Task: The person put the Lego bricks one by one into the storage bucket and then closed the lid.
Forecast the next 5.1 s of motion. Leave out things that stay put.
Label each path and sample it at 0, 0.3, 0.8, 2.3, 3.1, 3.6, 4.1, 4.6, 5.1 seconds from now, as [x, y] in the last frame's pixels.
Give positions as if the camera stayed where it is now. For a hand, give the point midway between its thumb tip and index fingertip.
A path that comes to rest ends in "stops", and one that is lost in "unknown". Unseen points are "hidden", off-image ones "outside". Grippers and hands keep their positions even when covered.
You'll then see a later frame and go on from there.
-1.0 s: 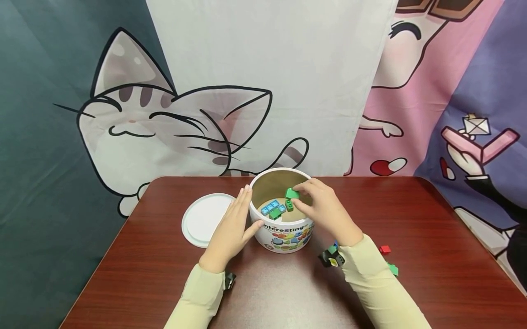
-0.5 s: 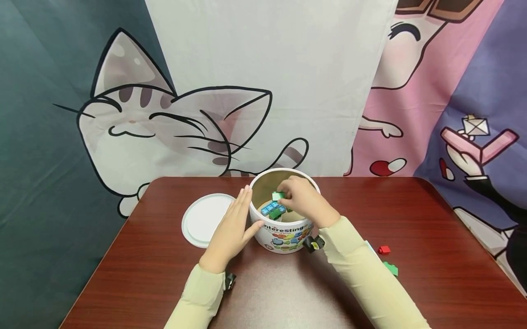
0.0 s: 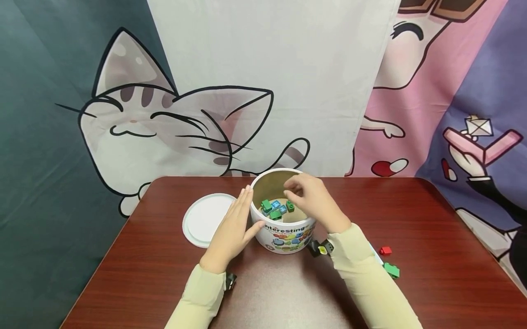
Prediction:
small dark blue Lego brick: [340, 247] [340, 247] [340, 247] [339, 244] [334, 227] [332, 213] [328, 196] [314, 188] [305, 186]
right hand: [285, 191] [306, 191] [329, 218] [338, 246] [334, 228] [331, 213] [328, 195] [313, 186] [303, 186]

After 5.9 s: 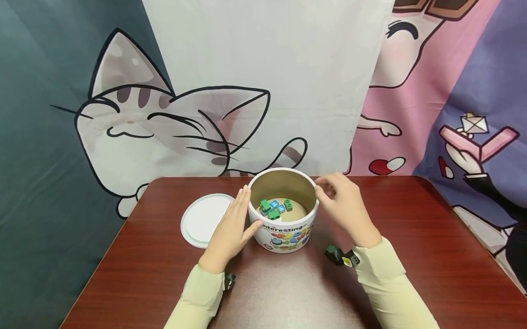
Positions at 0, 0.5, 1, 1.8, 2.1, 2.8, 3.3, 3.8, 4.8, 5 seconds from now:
green Lego brick: [332, 250] [332, 250] [332, 254] [331, 249] [330, 244] [329, 220] [325, 201] [303, 190] [284, 201] [284, 201]
right hand: [317, 187] [326, 219] [330, 248] [331, 254] [331, 248] [329, 222] [325, 204] [300, 192] [297, 179] [313, 182]

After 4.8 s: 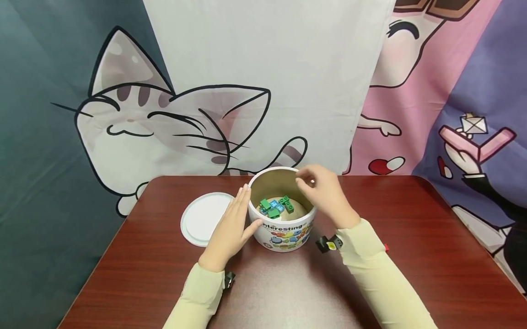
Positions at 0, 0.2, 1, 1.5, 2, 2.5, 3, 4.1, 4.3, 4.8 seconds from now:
long light blue Lego brick: hidden hidden [369, 252] [370, 253] [368, 250] [365, 249] [355, 243] [335, 206] [330, 200] [309, 189]
right hand: [297, 178] [313, 181] [351, 224] [363, 241] [368, 248] [362, 247] [352, 237] [334, 197] [330, 192] [308, 181]

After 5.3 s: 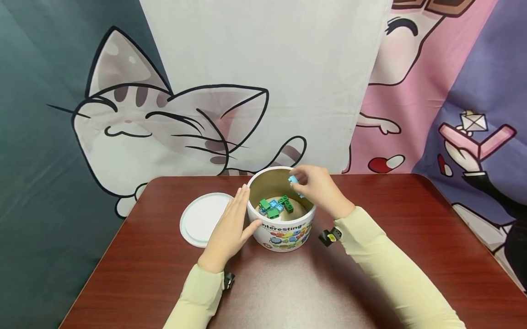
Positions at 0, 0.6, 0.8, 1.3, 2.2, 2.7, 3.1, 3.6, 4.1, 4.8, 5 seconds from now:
small red Lego brick: hidden hidden hidden [382, 246] [382, 244] [382, 244] [379, 240] [369, 234] [355, 225] [344, 212] [339, 206]
right hand: [291, 180] [306, 178] [319, 184] [345, 213] [381, 245] [382, 246] [380, 245] [368, 238] [355, 229] [343, 215] [340, 208]

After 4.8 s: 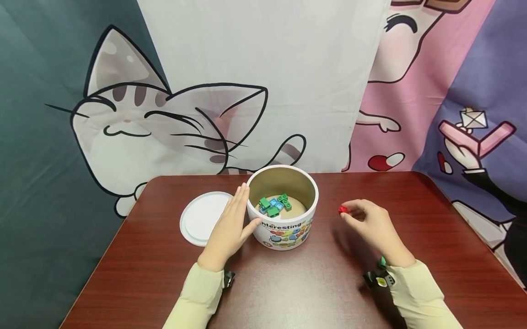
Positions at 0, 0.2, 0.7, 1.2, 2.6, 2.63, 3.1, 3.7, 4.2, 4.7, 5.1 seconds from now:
small red Lego brick: [343, 210] [339, 205] [328, 191] [311, 182] [293, 207] stops
green Lego brick: [383, 262] [383, 262] [383, 262] [383, 262] [383, 262] [383, 262] [383, 262] [384, 259] [384, 262] [382, 259] [369, 247]
right hand: [343, 213] [339, 206] [327, 192] [309, 183] [321, 193] [322, 196] [347, 228] [380, 257] [388, 262] [384, 261] [367, 249]

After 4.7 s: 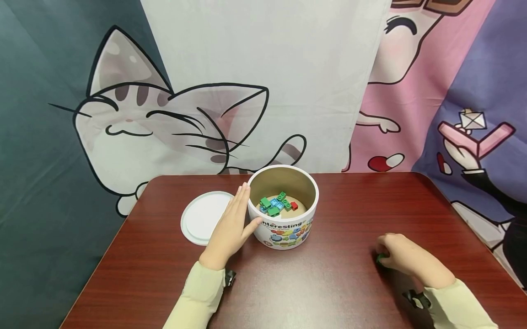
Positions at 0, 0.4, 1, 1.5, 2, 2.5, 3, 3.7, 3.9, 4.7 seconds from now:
green Lego brick: [382, 258] [369, 246] [348, 230] [331, 209] [312, 190] [293, 182] [289, 203] stops
right hand: [384, 260] [367, 249] [347, 233] [331, 214] [313, 193] [293, 183] [291, 179] [300, 193] [291, 208] [230, 252]

